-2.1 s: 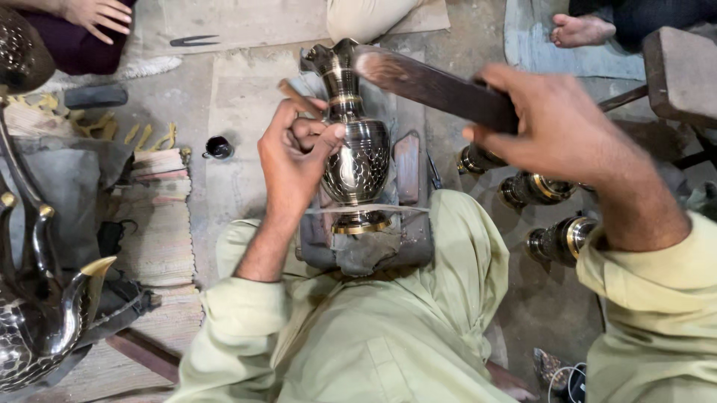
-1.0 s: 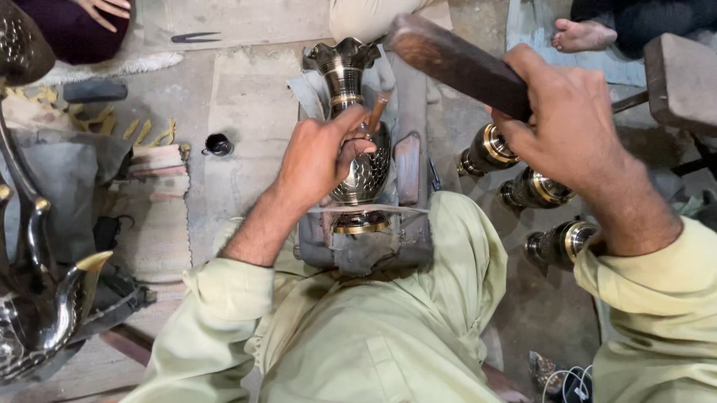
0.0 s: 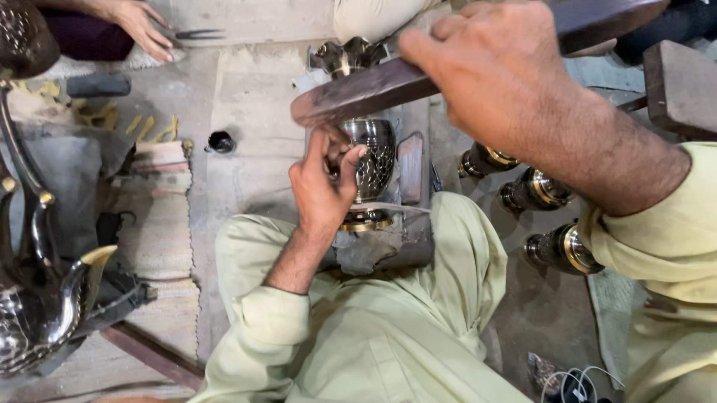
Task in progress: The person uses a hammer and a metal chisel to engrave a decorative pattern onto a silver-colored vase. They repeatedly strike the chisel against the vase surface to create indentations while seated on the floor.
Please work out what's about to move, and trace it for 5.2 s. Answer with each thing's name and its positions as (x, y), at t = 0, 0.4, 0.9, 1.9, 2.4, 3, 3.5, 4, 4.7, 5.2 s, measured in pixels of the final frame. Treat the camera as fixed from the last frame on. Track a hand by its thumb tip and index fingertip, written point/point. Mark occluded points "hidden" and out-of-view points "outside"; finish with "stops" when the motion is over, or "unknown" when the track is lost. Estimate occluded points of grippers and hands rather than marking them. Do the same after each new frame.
dark wooden mallet stick: (470, 62) (463, 71) (471, 104) (457, 91) (497, 93) (529, 103) (501, 125) (526, 117) (501, 102) (487, 99)
small chisel with brown handle: (337, 143) (335, 151) (363, 128) (381, 116) (404, 121) (417, 123) (418, 127) (420, 123) (410, 118) (370, 112)
left hand: (358, 147)/(339, 140) (360, 153)/(335, 163) (376, 145)/(368, 122) (390, 140)/(382, 113) (404, 143)/(397, 120) (404, 149)/(415, 111) (404, 154)/(409, 131) (405, 148)/(418, 115) (397, 139)/(401, 114) (379, 133)/(372, 111)
right hand: (441, 72)/(417, 50) (441, 88)/(417, 65) (472, 125)/(464, 89) (474, 116)/(477, 83) (516, 121)/(524, 87) (519, 143)/(528, 117) (513, 147)/(522, 120) (507, 144)/(521, 127) (512, 124)/(524, 93) (498, 126)/(506, 99)

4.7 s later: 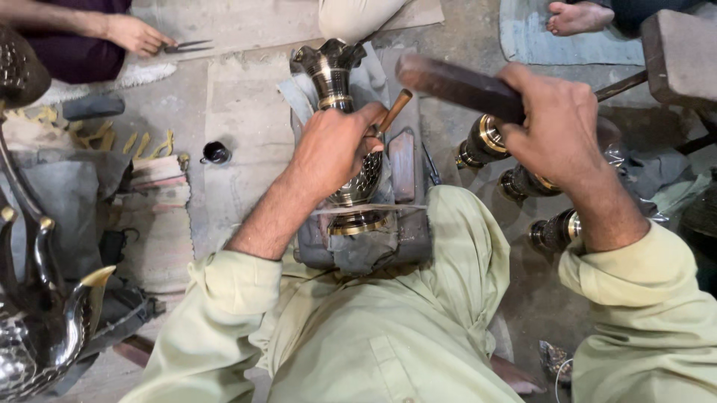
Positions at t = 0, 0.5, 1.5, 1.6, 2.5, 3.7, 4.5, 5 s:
dark wooden mallet stick: (482, 93) (466, 91) (485, 82) (487, 74) (409, 205) (427, 212) (491, 106) (491, 92)
small chisel with brown handle: (390, 116) (347, 115) (374, 115) (369, 121) (358, 214) (323, 150) (392, 119) (367, 119)
left hand: (379, 140)/(380, 114) (358, 136)/(348, 114) (352, 148)/(362, 120) (359, 146)/(361, 121) (375, 220)/(362, 223) (345, 174)/(340, 154) (377, 143)/(382, 110) (369, 142)/(355, 124)
right hand: (495, 115)/(504, 82) (480, 119)/(485, 90) (498, 100)/(503, 61) (496, 94)/(497, 61) (390, 250)/(406, 213) (400, 230)/(406, 213) (490, 135)/(504, 103) (490, 113)/(487, 73)

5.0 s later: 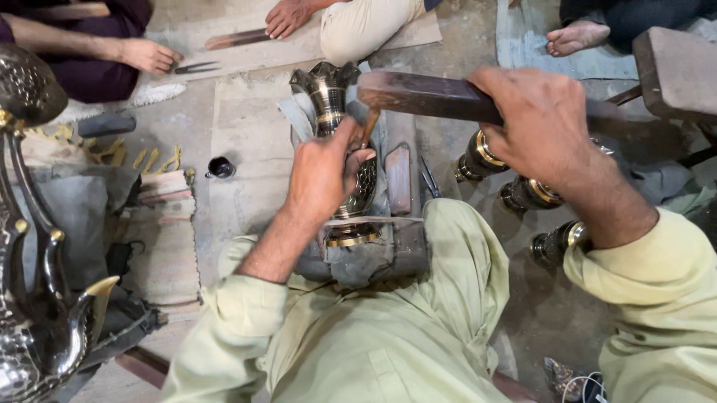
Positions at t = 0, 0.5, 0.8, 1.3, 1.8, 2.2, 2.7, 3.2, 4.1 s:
dark wooden mallet stick: (482, 103) (455, 86) (461, 120) (468, 165) (487, 172) (521, 189) (533, 154) (480, 142) (453, 87)
small chisel with brown handle: (366, 131) (347, 141) (326, 128) (393, 137) (408, 157) (412, 173) (400, 144) (379, 135) (344, 149)
left hand: (369, 152)/(355, 135) (363, 152)/(341, 148) (345, 139)/(341, 130) (387, 167)/(391, 132) (390, 176)/(405, 153) (388, 187)/(409, 167) (384, 169)/(394, 137) (376, 164)/(371, 138) (358, 159)/(336, 155)
right hand: (482, 123)/(478, 85) (469, 111)/(461, 67) (471, 155)/(483, 128) (456, 196)/(467, 167) (473, 196)/(490, 164) (482, 204)/(506, 187) (490, 179)/(513, 160) (464, 164)/(485, 138) (460, 104)/(453, 72)

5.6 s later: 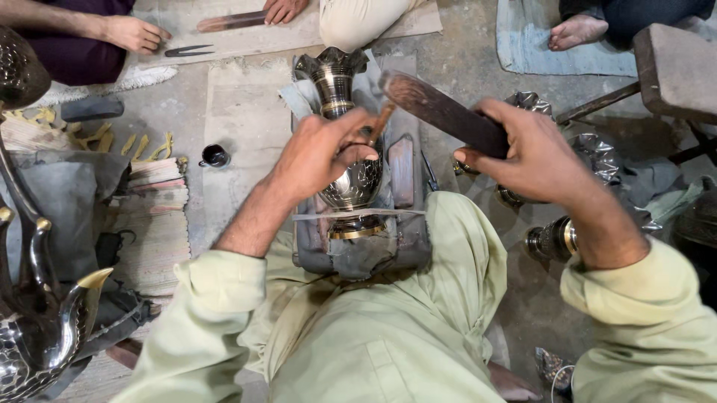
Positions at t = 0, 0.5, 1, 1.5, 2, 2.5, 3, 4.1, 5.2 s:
dark wooden mallet stick: (462, 121) (484, 110) (462, 65) (449, 75) (474, 94) (453, 164) (489, 138) (451, 114) (504, 167)
small chisel with brown handle: (379, 125) (382, 126) (352, 129) (333, 155) (323, 170) (369, 120) (393, 143) (300, 119) (408, 160)
left hand: (374, 152)/(375, 122) (374, 153)/(370, 126) (354, 151)/(346, 126) (347, 162)/(334, 154) (344, 166)/(326, 159) (368, 155)/(366, 125) (378, 166)/(383, 143) (333, 140)/(318, 126) (381, 168)/(404, 154)
right hand: (459, 158)/(476, 130) (502, 129)/(498, 93) (460, 81)/(465, 48) (448, 91)/(430, 62) (436, 108)/(414, 88) (446, 201)/(450, 182) (492, 157)/(504, 133) (478, 140)/(465, 108) (490, 189)/(508, 174)

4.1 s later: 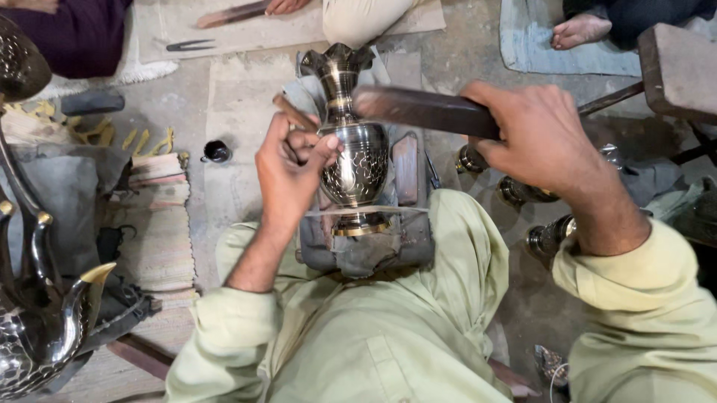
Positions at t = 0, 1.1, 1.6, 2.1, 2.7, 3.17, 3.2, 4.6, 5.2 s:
dark wooden mallet stick: (454, 114) (507, 167) (483, 189) (490, 174) (482, 113) (474, 107) (486, 111) (486, 152) (507, 177)
small chisel with brown handle: (301, 119) (410, 160) (410, 166) (400, 147) (372, 149) (343, 149) (341, 150) (399, 148) (409, 166)
left hand: (334, 139)/(320, 126) (383, 168)/(406, 154) (388, 180)/(408, 162) (382, 170)/(387, 146) (362, 168)/(364, 148) (355, 166)/(340, 161) (354, 165)/(340, 161) (375, 170)/(391, 149) (382, 176)/(398, 160)
right hand: (481, 140)/(468, 108) (492, 189)/(511, 175) (489, 208)/(500, 192) (487, 200)/(498, 177) (496, 129)/(495, 91) (476, 119)/(456, 84) (482, 126)/(456, 93) (509, 172)/(511, 145) (500, 190)/(510, 166)

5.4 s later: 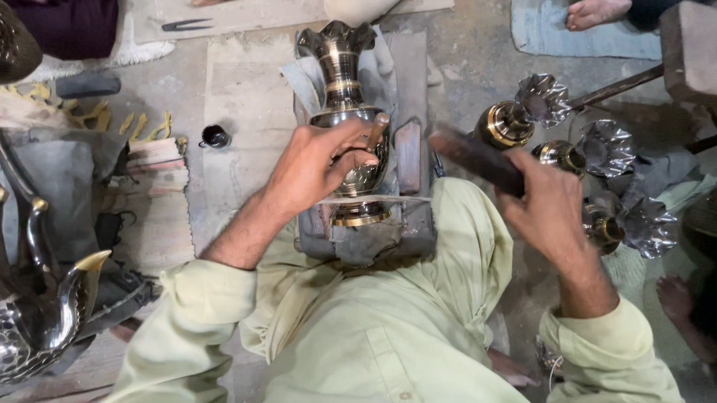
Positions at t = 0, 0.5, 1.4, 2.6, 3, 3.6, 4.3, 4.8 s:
dark wooden mallet stick: (491, 166) (474, 101) (497, 160) (501, 121) (478, 132) (509, 165) (413, 203) (379, 233)
small chisel with brown handle: (375, 134) (357, 138) (407, 159) (359, 140) (385, 152) (414, 166) (340, 159) (307, 168)
left hand: (367, 156)/(380, 127) (353, 157)/(353, 130) (369, 168)/(397, 152) (358, 158)/(361, 134) (375, 166)/(378, 149) (388, 174)/(408, 160) (361, 172)/(354, 162) (338, 174)/(323, 165)
right hand: (505, 187)/(505, 156) (495, 113)/(503, 92) (514, 179)/(513, 146) (506, 142)/(502, 111) (504, 147)/(503, 124) (499, 177)/(513, 157) (401, 228)/(417, 201) (392, 233)/(387, 214)

